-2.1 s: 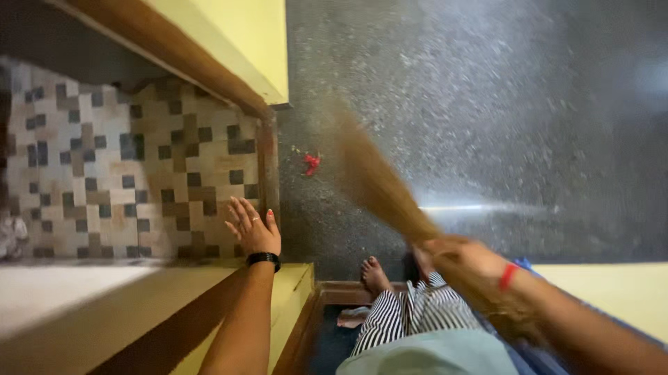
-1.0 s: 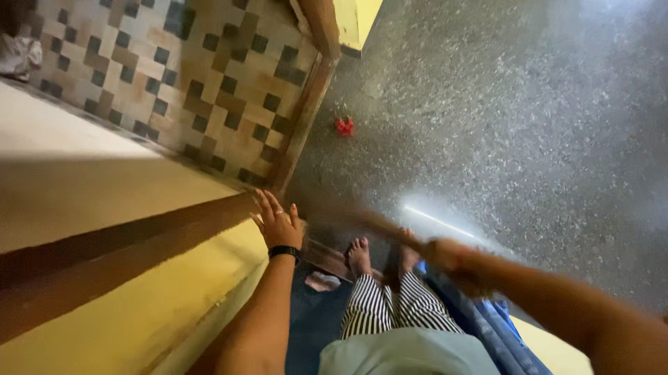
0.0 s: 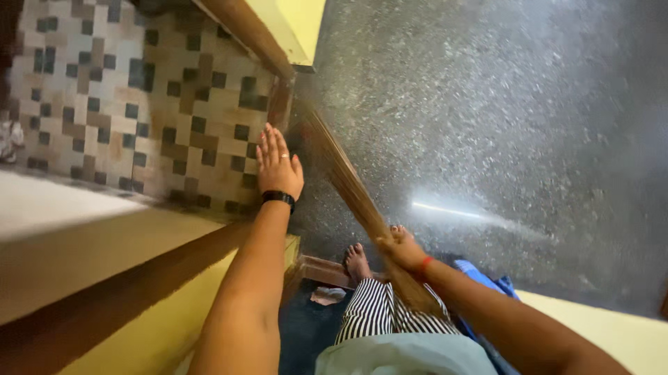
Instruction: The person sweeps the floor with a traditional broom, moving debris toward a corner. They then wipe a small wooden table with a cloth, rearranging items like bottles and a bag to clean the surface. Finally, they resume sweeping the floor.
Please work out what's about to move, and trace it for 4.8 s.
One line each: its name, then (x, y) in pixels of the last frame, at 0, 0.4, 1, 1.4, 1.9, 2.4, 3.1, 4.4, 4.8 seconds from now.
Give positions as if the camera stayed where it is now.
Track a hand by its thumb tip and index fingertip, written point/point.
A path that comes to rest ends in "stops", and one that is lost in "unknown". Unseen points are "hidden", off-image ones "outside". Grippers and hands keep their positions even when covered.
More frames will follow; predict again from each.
straw hand broom: (360, 203) (556, 197) (476, 187) (626, 250) (523, 175) (608, 146) outside (447, 8) (421, 89)
left hand: (294, 156)/(273, 130) (299, 180)/(281, 156) (376, 168)/(365, 138) (419, 178)/(415, 148) (473, 150)/(471, 118) (467, 100)/(465, 67) (405, 72)/(392, 43) (396, 99)/(376, 79) (389, 85)/(367, 62)
right hand: (383, 241)/(388, 238) (547, 241)/(556, 243) (490, 272)/(492, 267) (572, 261)/(572, 271) (529, 246)/(534, 235) (569, 186)/(565, 191) outside/(667, 136) (465, 60)/(467, 62) (457, 128)/(460, 125)

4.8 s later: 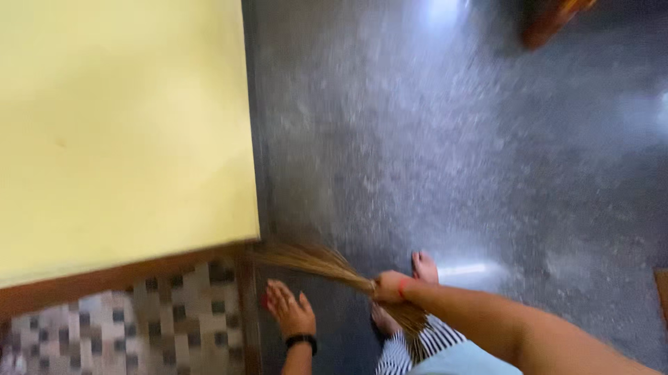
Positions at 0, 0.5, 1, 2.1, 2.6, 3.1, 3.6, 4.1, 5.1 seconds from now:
straw hand broom: (334, 269) (413, 255) (313, 327) hidden hidden hidden hidden hidden hidden
left hand: (299, 292)/(275, 281) (292, 311)/(262, 292) (304, 313)/(300, 292) (155, 197)/(127, 206) unknown
right hand: (373, 297)/(378, 287) (406, 282)/(413, 274) (301, 309)/(289, 332) outside outside outside outside outside outside

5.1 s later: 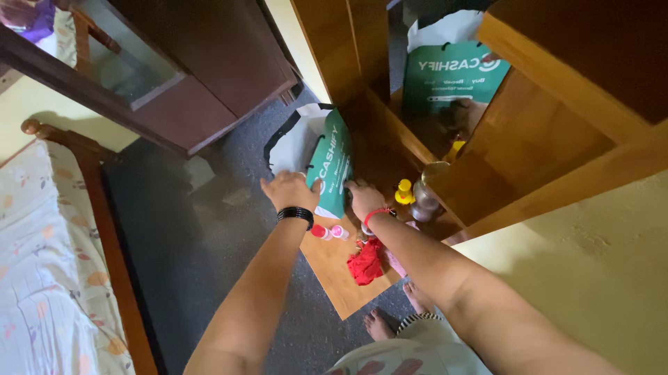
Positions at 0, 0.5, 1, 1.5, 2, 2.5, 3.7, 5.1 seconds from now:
green Cashify paper bag: (313, 158) (320, 160) (333, 164) (344, 155) (339, 149) (362, 154) (344, 148) (344, 148)
small clear bottle with dark cap: hidden (352, 202) (359, 223) (357, 224) (357, 223) (353, 225) (364, 173) hidden
left hand: (319, 183)/(303, 179) (322, 165)/(301, 156) (323, 150)/(319, 144) (329, 131)/(330, 132) (330, 134)/(330, 135) (358, 137)/(357, 139) (372, 199)/(354, 159) outside/(564, 25)
right hand: (356, 194)/(346, 186) (356, 208)/(359, 202) (363, 229)/(364, 220) (362, 230)/(362, 218) (361, 230)/(359, 219) (359, 234)/(355, 227) (347, 185)/(357, 160) (381, 239)/(383, 228)

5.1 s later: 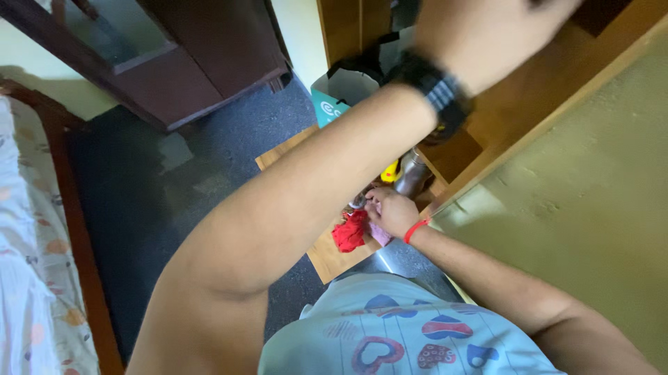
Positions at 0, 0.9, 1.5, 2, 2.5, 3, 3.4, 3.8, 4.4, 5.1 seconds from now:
clear bottle with red cap: hidden (309, 197) (310, 196) (310, 196) (310, 196) (310, 196) (310, 196) (310, 196) (308, 192) (449, 109)
white bottle with pink cap: hidden (348, 206) (325, 198) (325, 193) (325, 193) (325, 193) (325, 193) (327, 192) (419, 164) (457, 132)
red cloth: (350, 231) (350, 231) (344, 237) (375, 168) (456, 145) (349, 250) (324, 236) (314, 212) (330, 235) (330, 235)
left hand: outside/(535, 6) (320, 201)/(309, 191) (341, 249)/(338, 232) (372, 200)/(368, 183) (437, 167)/(435, 152) (350, 267)/(349, 255) (331, 267)/(329, 257) (327, 246)/(316, 230) (324, 191)/(315, 187) (444, 129)/(442, 107)
right hand: (367, 206)/(369, 197) (347, 212)/(348, 198) (327, 205)/(324, 191) (384, 228)/(396, 207) (405, 215)/(412, 197) (380, 215)/(380, 200) (325, 215)/(332, 178) (326, 201)/(329, 190) (406, 170)/(422, 141) (433, 144)/(437, 146)

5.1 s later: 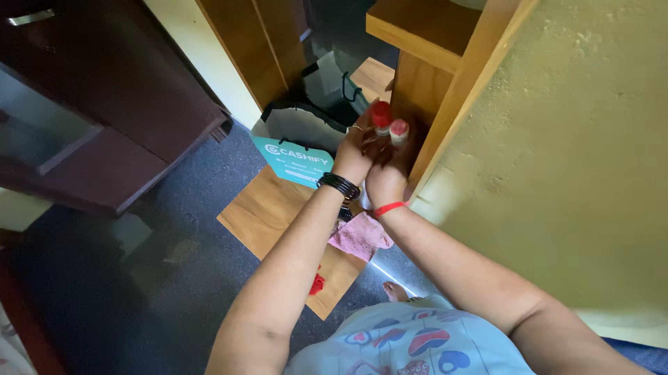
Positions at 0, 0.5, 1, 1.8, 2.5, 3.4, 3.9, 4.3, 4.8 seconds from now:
left hand: (383, 141)/(375, 123) (381, 158)/(379, 117) (378, 164)/(379, 145) (282, 251)/(278, 239) (305, 184)/(308, 160) outside (361, 25)/(346, 5) (284, 235)/(277, 223) (293, 271)/(287, 263)
right hand: (379, 156)/(383, 156) (377, 167)/(380, 162) (379, 250)/(370, 222) (335, 208)/(331, 205) (326, 193)/(295, 181) (403, 148)/(377, 128) (369, 236)/(351, 225) (310, 207)/(301, 208) (307, 181)/(304, 170)

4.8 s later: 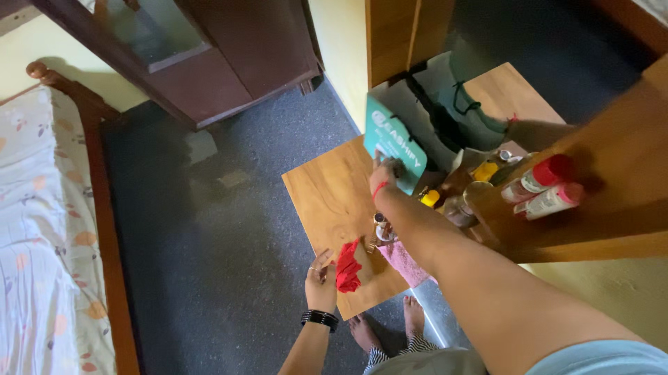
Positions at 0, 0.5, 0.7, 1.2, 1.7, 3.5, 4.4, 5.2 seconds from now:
red cloth: (348, 267) (347, 267) (349, 263) (338, 220) (327, 224) (541, 83) (434, 117) (327, 244)
pink cloth: (405, 262) (405, 262) (405, 262) (409, 252) (414, 264) (414, 264) (414, 264) (413, 246)
small whitish round container: (385, 231) (385, 231) (385, 231) (385, 231) (385, 232) outside hidden hidden
left hand: (333, 264)/(331, 253) (350, 275)/(343, 257) (361, 293)/(349, 259) (335, 236)/(335, 217) (370, 233)/(361, 221) (512, 111)/(588, 42) (417, 127)/(429, 96) (326, 246)/(324, 238)
right hand: (379, 175)/(380, 162) (366, 177)/(362, 167) (378, 223)/(381, 210) (405, 277)/(404, 248) (387, 241)/(390, 216) outside unknown

